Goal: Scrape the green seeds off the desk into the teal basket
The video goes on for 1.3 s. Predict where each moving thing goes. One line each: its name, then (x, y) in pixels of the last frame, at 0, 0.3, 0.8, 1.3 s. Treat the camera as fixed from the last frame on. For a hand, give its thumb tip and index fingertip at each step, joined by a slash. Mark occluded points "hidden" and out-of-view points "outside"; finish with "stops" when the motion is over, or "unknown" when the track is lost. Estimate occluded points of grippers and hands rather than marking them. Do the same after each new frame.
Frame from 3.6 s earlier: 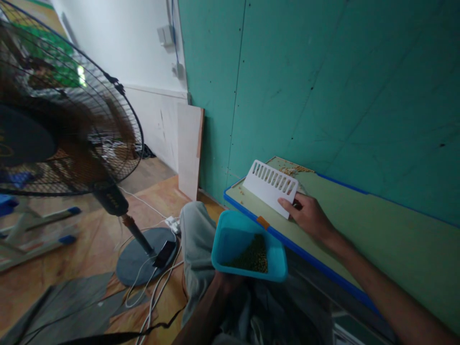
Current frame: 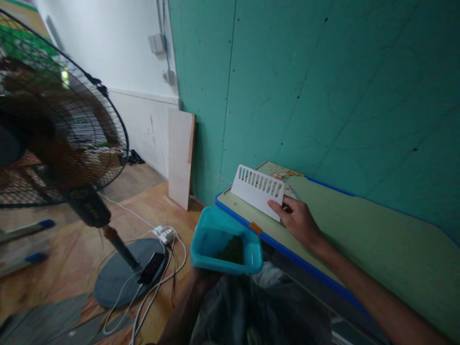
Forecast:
white slotted plastic scraper: (257, 191) (253, 192) (246, 191) (242, 194)
right hand: (270, 202)/(268, 206) (266, 205)/(262, 205) (260, 204)/(262, 211) (257, 207)/(256, 213)

